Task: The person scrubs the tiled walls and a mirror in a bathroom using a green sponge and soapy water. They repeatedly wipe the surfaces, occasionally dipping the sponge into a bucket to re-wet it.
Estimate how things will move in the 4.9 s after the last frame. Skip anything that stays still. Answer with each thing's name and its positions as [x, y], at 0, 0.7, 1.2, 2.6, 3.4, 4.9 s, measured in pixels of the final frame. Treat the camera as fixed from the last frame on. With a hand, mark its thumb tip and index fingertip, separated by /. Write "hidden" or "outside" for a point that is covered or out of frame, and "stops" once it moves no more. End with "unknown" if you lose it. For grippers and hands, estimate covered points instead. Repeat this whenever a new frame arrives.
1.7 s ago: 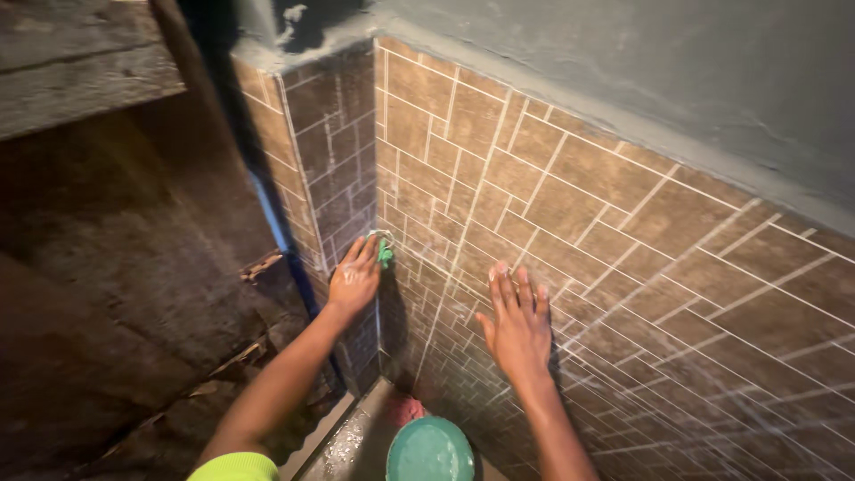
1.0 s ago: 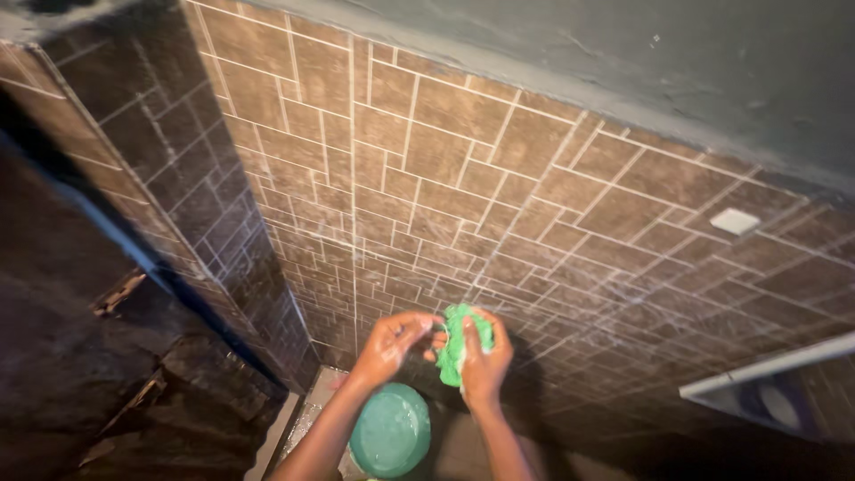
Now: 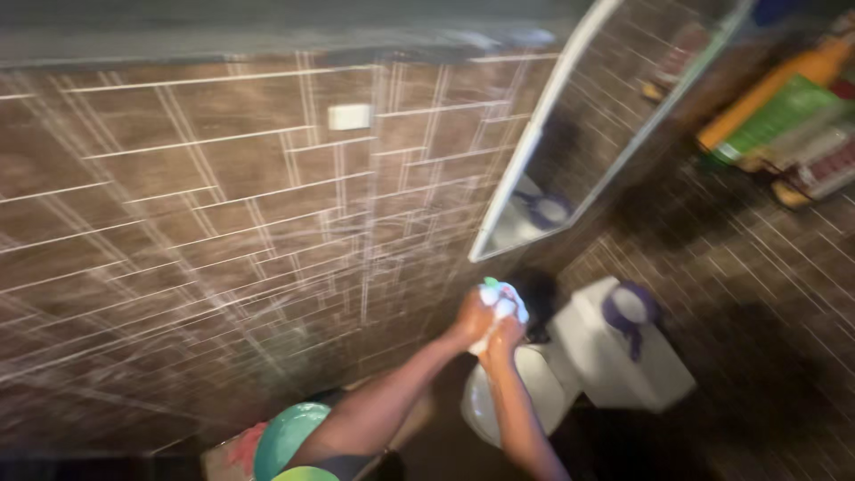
green mesh scrubbing sponge: [494, 290] [505, 288] [471, 324] [493, 177] [497, 131] [355, 62]
left hand: [507, 298]/[507, 300] [508, 296]/[506, 293] [477, 306]/[482, 311] [492, 220]/[511, 192] [483, 171]/[518, 139] [374, 132]/[383, 114]
right hand: [506, 297]/[500, 287] [508, 297]/[508, 288] [481, 314]/[475, 308] [484, 245]/[482, 233] [478, 216]/[478, 193] [409, 198]/[425, 155]

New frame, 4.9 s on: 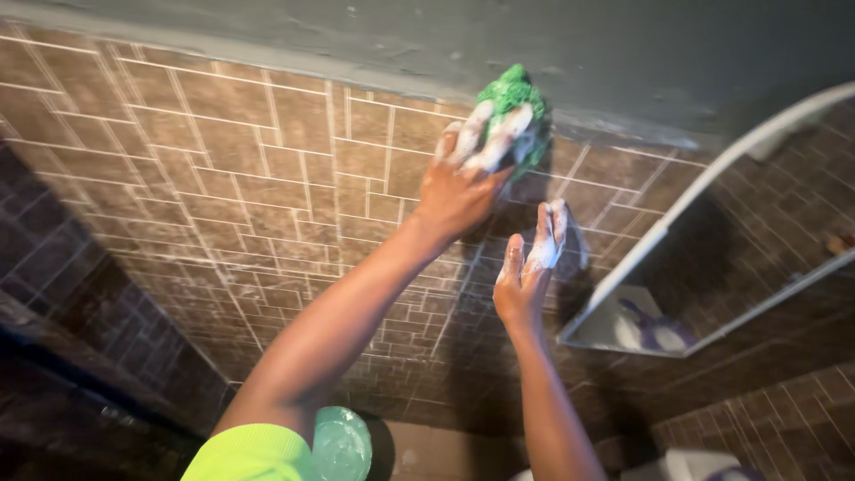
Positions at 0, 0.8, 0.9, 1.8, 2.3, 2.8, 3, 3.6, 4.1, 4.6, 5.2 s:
green mesh scrubbing sponge: [512, 115] [143, 121] [262, 143] [39, 179] [23, 107] [331, 199] [355, 200] [33, 171] [142, 208] [396, 227] [359, 227]
left hand: [507, 172]/[520, 160] [206, 160]/[187, 137] [274, 190]/[273, 167] [89, 203]/[33, 165] [67, 138]/[11, 86] [352, 230]/[350, 196] [366, 246]/[376, 223] [56, 198]/[19, 151] [192, 230]/[141, 198] [422, 267]/[415, 222] [381, 253]/[365, 216]
right hand: [516, 237]/[544, 205] [342, 218]/[394, 171] [324, 222]/[377, 166] [314, 236]/[374, 187] [356, 265]/[380, 214] [380, 260]/[397, 216] [374, 247]/[379, 202] [304, 258]/[339, 208] [313, 288]/[334, 239] [432, 278]/[446, 232] [509, 302]/[547, 263]

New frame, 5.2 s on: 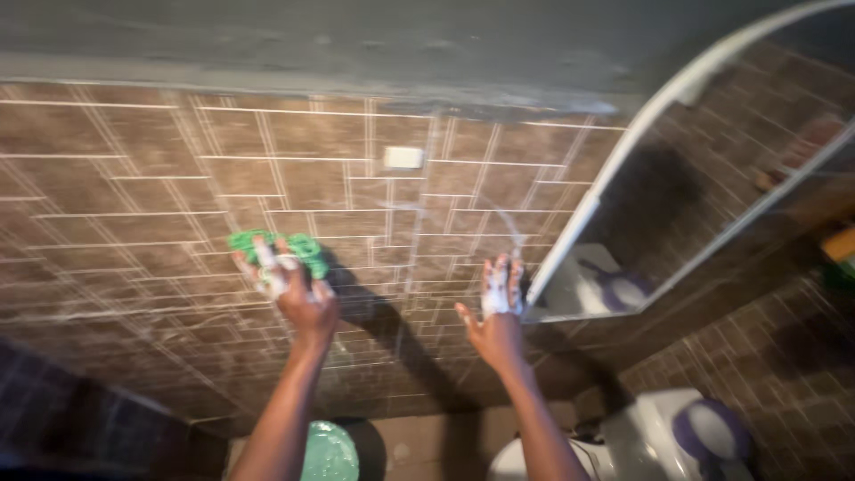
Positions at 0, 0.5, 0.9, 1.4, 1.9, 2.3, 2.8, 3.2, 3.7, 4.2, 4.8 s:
green mesh scrubbing sponge: [281, 251] [493, 234] [505, 283] [461, 273] [436, 252] [460, 280] [241, 270] outside outside outside [232, 308]
left hand: [311, 275]/[285, 238] [512, 268]/[519, 238] [506, 316]/[526, 290] [451, 301]/[467, 284] [443, 273]/[449, 239] [456, 307]/[471, 286] [254, 282]/[236, 249] [26, 302]/outside outside [48, 319]/outside [263, 352]/[244, 310]
right hand: [458, 305]/[490, 260] [487, 339]/[499, 296] [511, 341]/[515, 326] [490, 343]/[493, 329] [475, 337]/[477, 323] [474, 346]/[478, 336] [458, 388]/[441, 380] [436, 367]/[419, 357] [211, 334]/[224, 288] [169, 319]/[157, 266] [250, 334]/[244, 283]

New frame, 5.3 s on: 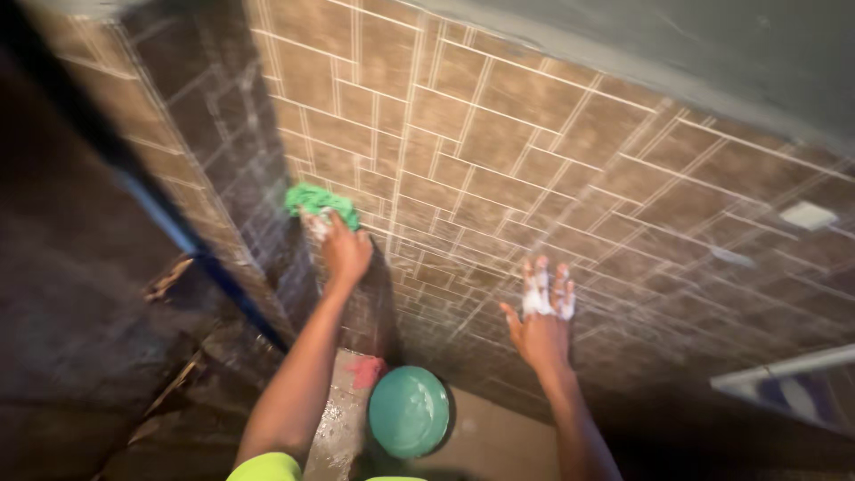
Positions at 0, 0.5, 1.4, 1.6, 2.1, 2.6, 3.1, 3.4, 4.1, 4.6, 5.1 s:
green mesh scrubbing sponge: [321, 206] [432, 246] [679, 321] [714, 341] [697, 334] [687, 274] [769, 197] [758, 196] [726, 134] [581, 116] [273, 35]
left hand: [362, 232]/[330, 209] [478, 274]/[440, 247] [689, 346]/[669, 342] [718, 338]/[695, 341] [477, 340]/[476, 331] [416, 336]/[415, 325] [695, 273]/[756, 229] [729, 254]/[800, 214] [751, 181]/[740, 108] [577, 149]/[614, 107] [289, 65]/outside
right hand: [503, 308]/[529, 264] [529, 323]/[562, 283] [655, 355]/[681, 338] [676, 358]/[714, 346] [669, 333]/[694, 329] [661, 290]/[689, 277] [748, 228]/[785, 194] [718, 261]/[747, 224] [718, 300]/[772, 260] [688, 277]/[771, 230] [675, 251]/[742, 261]

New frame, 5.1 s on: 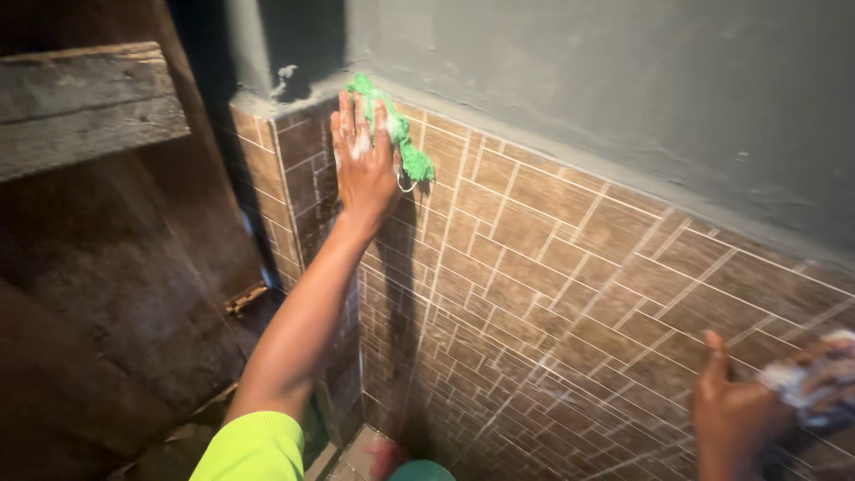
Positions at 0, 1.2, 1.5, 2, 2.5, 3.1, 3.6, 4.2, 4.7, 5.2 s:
green mesh scrubbing sponge: [387, 127] [369, 178] [368, 262] [430, 294] [542, 354] [675, 431] [685, 458] [707, 464] [717, 441] [691, 473]
left hand: [392, 146]/[378, 102] [367, 192]/[368, 165] [364, 275]/[366, 248] [444, 306]/[421, 282] [569, 396]/[541, 343] outside/[708, 456] outside outside [703, 453]/[725, 441] outside
right hand: [704, 340]/[781, 366] [664, 384]/[785, 401] [660, 387]/[772, 399] [604, 386]/[700, 389] [588, 443]/[617, 400] outside outside outside outside outside

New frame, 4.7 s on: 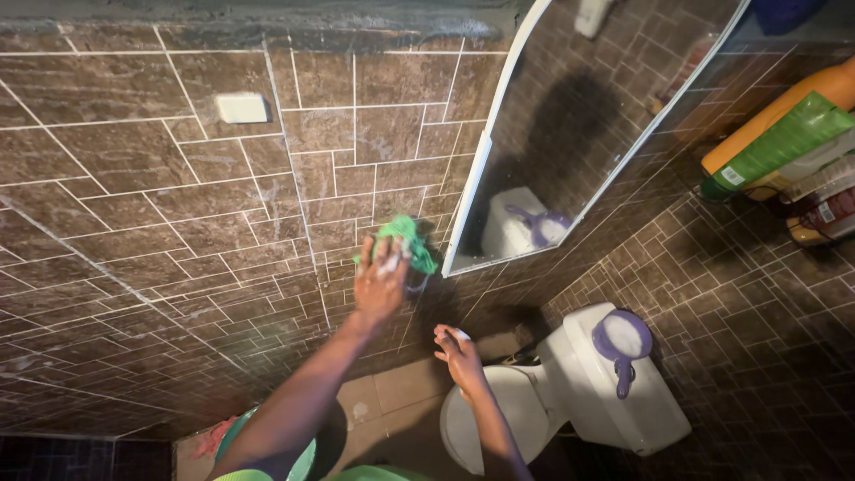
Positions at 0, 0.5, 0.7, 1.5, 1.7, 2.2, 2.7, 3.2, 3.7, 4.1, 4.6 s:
green mesh scrubbing sponge: [399, 247] [409, 275] [393, 279] [18, 332] outside outside outside [159, 106] [397, 93] [355, 79] outside
left hand: [397, 263]/[403, 243] [414, 304]/[425, 282] [389, 313]/[400, 286] [31, 352]/outside outside outside outside [263, 161]/[220, 94] [417, 159]/[448, 121] [387, 151]/[409, 107] [47, 195]/[28, 134]
right hand: [441, 332]/[437, 326] [427, 301]/[431, 291] [397, 296]/[403, 282] [314, 302]/[339, 274] [294, 304]/[327, 276] [207, 324]/[234, 270] [156, 211]/[144, 109] [278, 177]/[260, 100] [368, 178]/[424, 118] [355, 181]/[403, 110] [156, 212]/[197, 104]

